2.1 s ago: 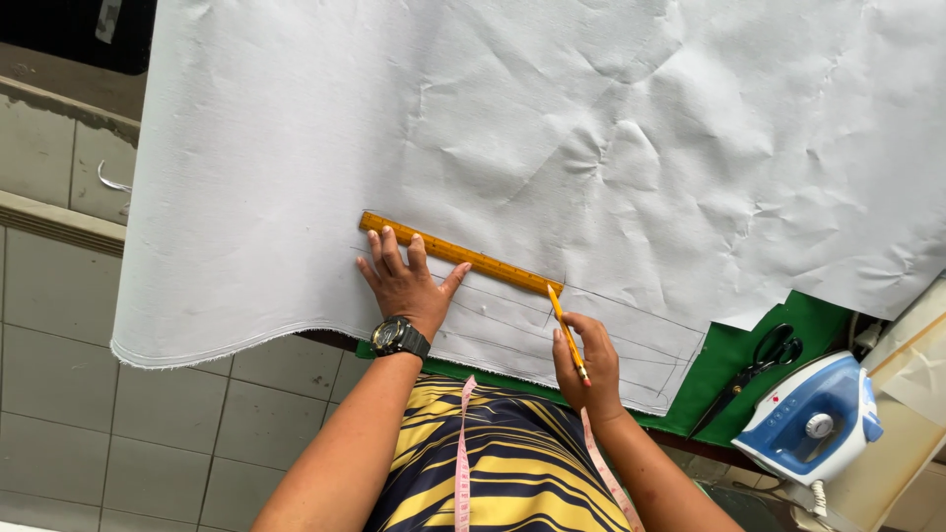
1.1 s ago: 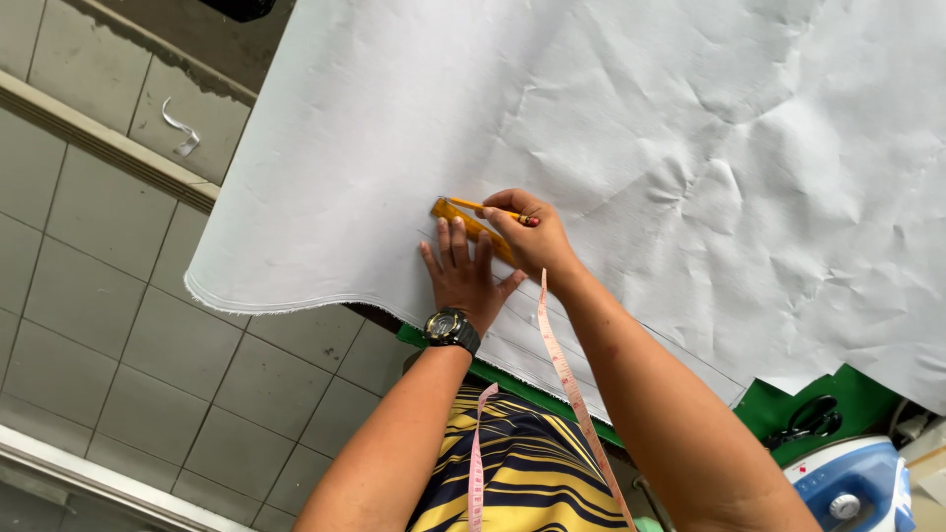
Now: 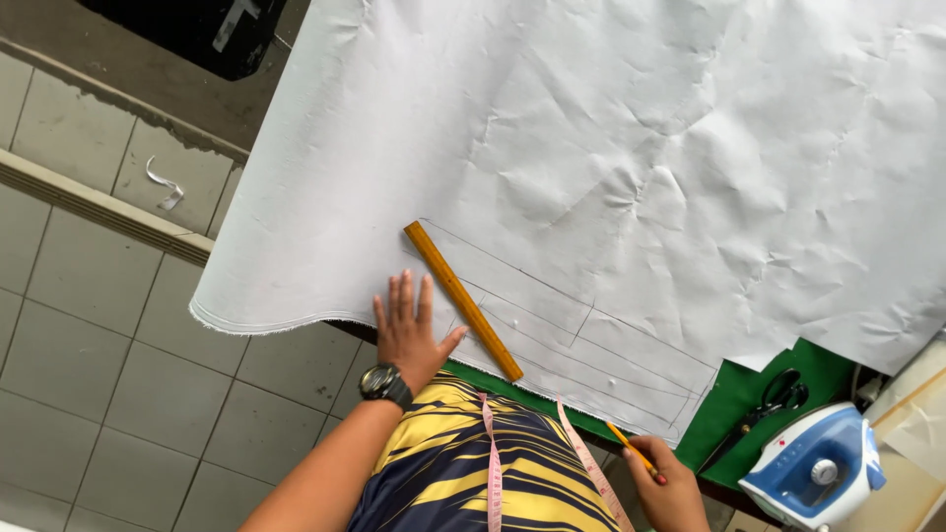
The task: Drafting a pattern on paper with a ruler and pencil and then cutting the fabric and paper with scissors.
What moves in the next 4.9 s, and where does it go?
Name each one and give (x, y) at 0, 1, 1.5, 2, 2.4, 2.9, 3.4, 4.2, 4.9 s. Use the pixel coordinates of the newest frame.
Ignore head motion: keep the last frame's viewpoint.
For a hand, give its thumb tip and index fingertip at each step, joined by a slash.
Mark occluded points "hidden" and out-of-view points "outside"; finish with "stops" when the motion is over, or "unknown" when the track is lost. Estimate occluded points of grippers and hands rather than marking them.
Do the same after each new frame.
orange ruler: (464, 301) (532, 299) (526, 287) (525, 285) (525, 283) (530, 289) (528, 285) stops
yellow pencil: (636, 452) (612, 334) (601, 323) (602, 323) (570, 293) (620, 333) (598, 333) stops
left hand: (468, 330)/(426, 275) (530, 338)/(504, 282) (525, 330)/(499, 278) (526, 330)/(499, 276) stops
right hand: (631, 454)/(628, 449) (589, 367)/(600, 339) (583, 357)/(589, 329) (585, 356)/(589, 327) (557, 295)/(556, 278) (590, 340)/(608, 318) (568, 349)/(585, 325) stops

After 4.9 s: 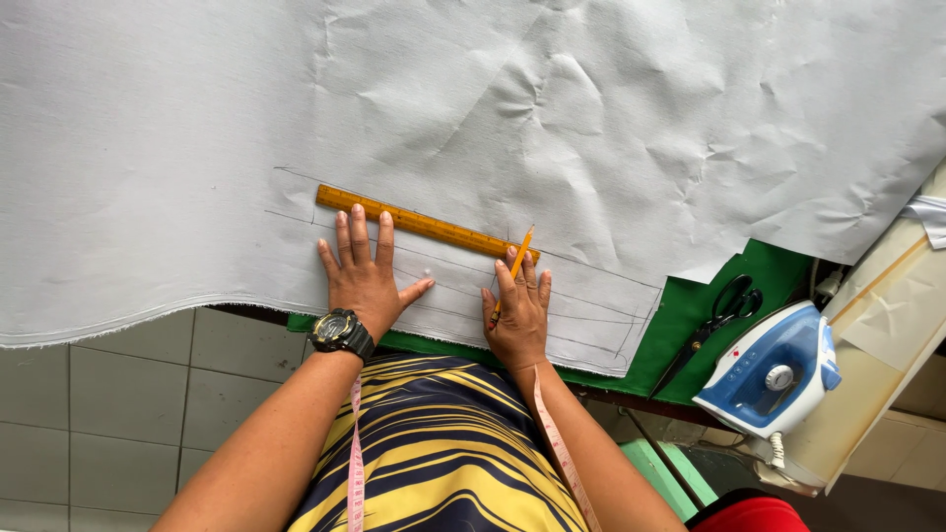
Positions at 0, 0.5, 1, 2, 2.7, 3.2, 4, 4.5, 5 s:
orange ruler: (427, 225) (433, 230) (431, 229) (356, 242) (302, 204) (309, 199) (325, 230) (592, 325) (632, 369)
yellow pencil: (514, 270) (512, 272) (465, 268) (407, 243) (314, 274) (304, 238) (335, 333) (538, 407) (610, 468)
left hand: (431, 286)/(385, 216) (429, 287)/(386, 218) (428, 287)/(386, 219) (373, 264)/(325, 209) (290, 238)/(323, 147) (301, 237)/(321, 140) (318, 266)/(328, 170) (379, 284)/(367, 206) (450, 307)/(424, 244)
right hand: (485, 291)/(497, 262) (484, 297)/(496, 267) (450, 282)/(460, 242) (399, 255)/(383, 228) (308, 280)/(316, 249) (296, 243)/(303, 214) (330, 336)/(333, 343) (530, 388)/(523, 395) (602, 433)/(600, 444)

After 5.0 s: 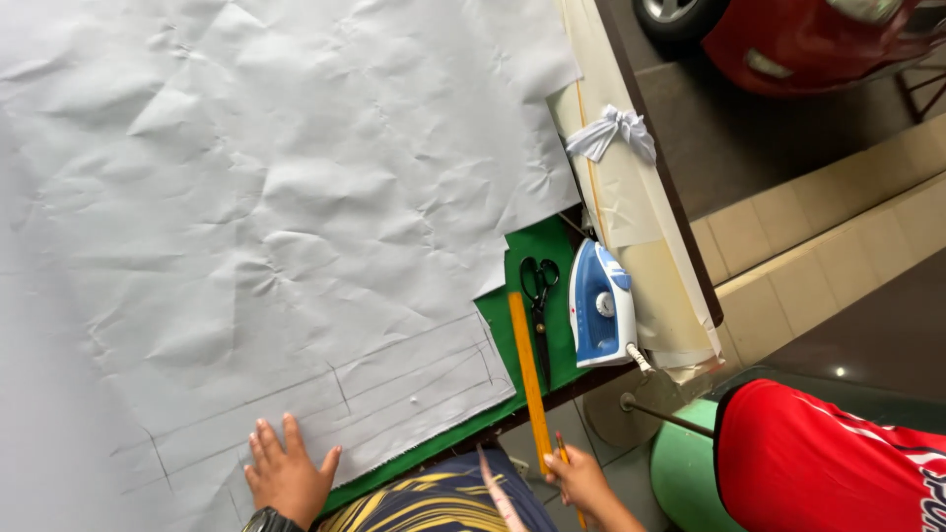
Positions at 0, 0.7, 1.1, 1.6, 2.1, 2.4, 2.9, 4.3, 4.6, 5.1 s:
orange ruler: (529, 381) (509, 330) stops
yellow pencil: (569, 476) (509, 338) stops
black scissors: (538, 315) (541, 341) (536, 329) (492, 288) (406, 443) (385, 441) (306, 511) outside outside outside
large white sheet: (236, 244) (236, 244) (236, 244) (236, 244) (236, 244) (236, 244) (236, 244) (228, 288) (236, 295) (238, 290)
left hand: (337, 448)/(282, 416) (397, 420)/(354, 381) (424, 433)/(385, 396) (488, 363)/(449, 335) (398, 467)/(370, 489) (385, 462)/(357, 493) outside outside outside outside
right hand: (544, 452)/(549, 462) (524, 296)/(535, 271) (519, 285)/(540, 256) (499, 250)/(517, 206) (453, 403)/(425, 396) (420, 440)/(397, 438) (362, 504)/(343, 473) outside outside outside

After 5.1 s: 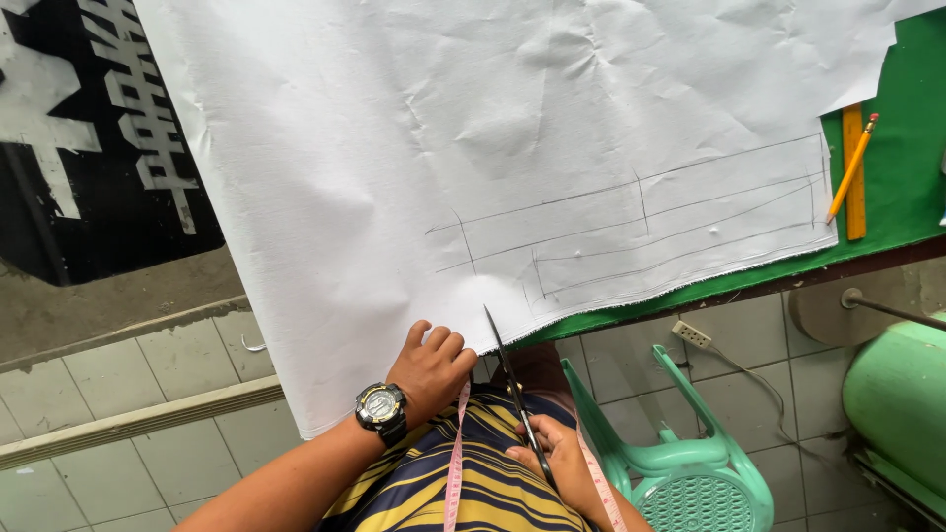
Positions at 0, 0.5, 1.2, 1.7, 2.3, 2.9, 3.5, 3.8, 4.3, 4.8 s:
black scissors: (516, 392) (505, 364) (500, 346) (491, 316) (682, 351) outside outside outside (924, 87) (892, 99)
large white sheet: (517, 81) (511, 89) (513, 67) (510, 66) outside stops
left hand: (453, 356)/(458, 365) (455, 357)/(457, 369) (457, 362)/(459, 370) (457, 365)/(457, 370) (493, 363)/(482, 354) (629, 317)/(597, 274) (731, 254)/(633, 246) (731, 247)/(632, 243) (734, 245)/(634, 242) (735, 246)/(639, 239)
right hand: (508, 449)/(515, 434) (496, 419)/(503, 407) (484, 386)/(491, 382) (478, 357)/(490, 361) (680, 420)/(710, 392) outside outside outside outside outside/(919, 106)

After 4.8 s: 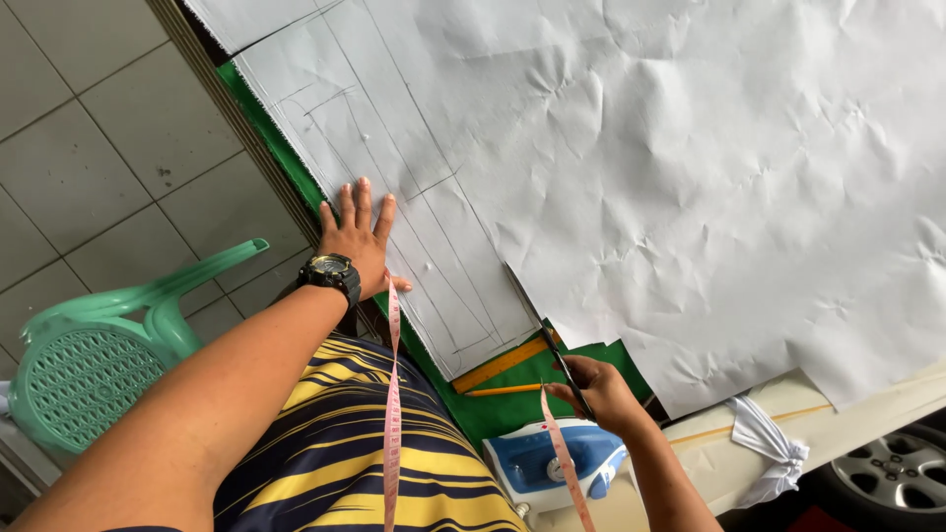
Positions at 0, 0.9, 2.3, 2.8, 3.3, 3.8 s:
black scissors: (553, 349) (519, 278) (493, 233) (468, 181) (447, 156) (429, 110)
left hand: (407, 289)/(388, 199) (410, 286)/(391, 195) (408, 277)/(387, 187) (407, 276)/(390, 187) (400, 274)/(390, 191) (394, 254)/(395, 190)
right hand: (549, 391)/(552, 370) (517, 336)/(523, 312) (485, 274)/(501, 274) (463, 229)/(486, 231) (439, 198)/(454, 200) (422, 155)/(439, 160)

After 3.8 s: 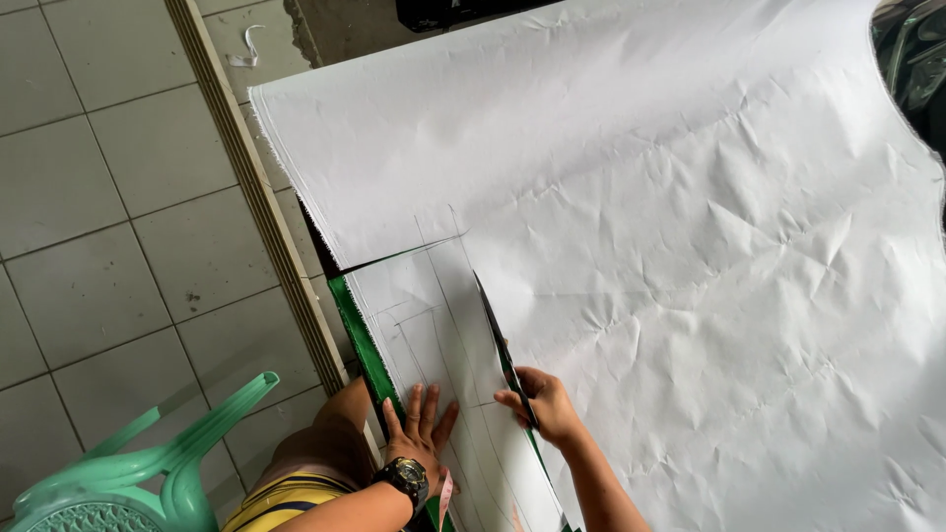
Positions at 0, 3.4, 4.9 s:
black scissors: (503, 349) hidden (526, 508)
large white sheet: (665, 266) (759, 353) hidden
left hand: (450, 469)/(456, 403) (478, 62)/(412, 36) unknown
right hand: (494, 391)/(506, 392) (598, 268)/(590, 271) (617, 428)/(665, 428)

